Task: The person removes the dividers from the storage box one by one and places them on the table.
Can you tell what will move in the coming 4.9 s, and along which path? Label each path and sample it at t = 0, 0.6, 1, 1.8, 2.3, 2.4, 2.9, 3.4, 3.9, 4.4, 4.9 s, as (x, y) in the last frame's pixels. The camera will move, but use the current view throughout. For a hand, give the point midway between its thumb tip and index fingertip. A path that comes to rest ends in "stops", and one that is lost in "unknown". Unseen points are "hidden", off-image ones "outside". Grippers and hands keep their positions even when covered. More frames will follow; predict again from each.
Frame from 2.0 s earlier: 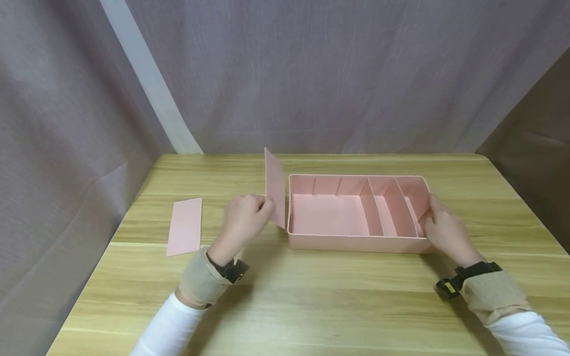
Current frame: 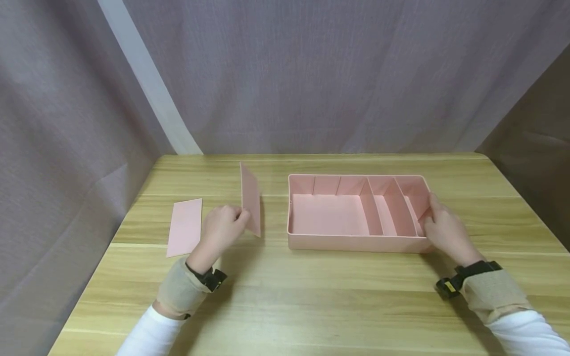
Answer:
pink plastic divider: (251, 200) (245, 205) (244, 207) (236, 212) (233, 213) (231, 213) (226, 216) (223, 218) (220, 219) stops
left hand: (249, 218) (244, 223) (243, 225) (235, 228) (233, 229) (231, 229) (226, 231) (222, 233) (218, 235) (216, 238) (215, 240)

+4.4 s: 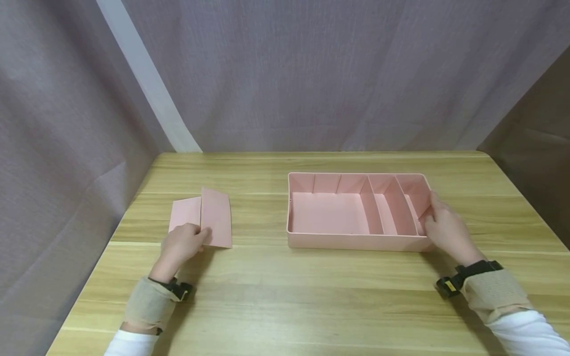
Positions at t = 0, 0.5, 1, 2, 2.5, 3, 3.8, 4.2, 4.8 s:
left hand: (216, 236) (215, 238) (217, 237) (213, 237) (212, 236) (212, 236) (216, 232) (220, 229) (227, 226)

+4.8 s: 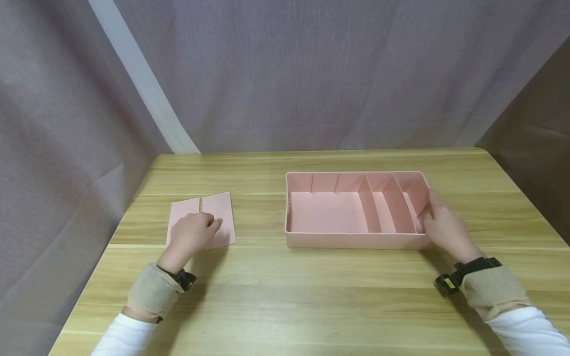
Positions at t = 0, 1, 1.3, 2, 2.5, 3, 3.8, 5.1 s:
left hand: (225, 226) (243, 221) (247, 221) (257, 222) (265, 222) (269, 223) (283, 223) (303, 228)

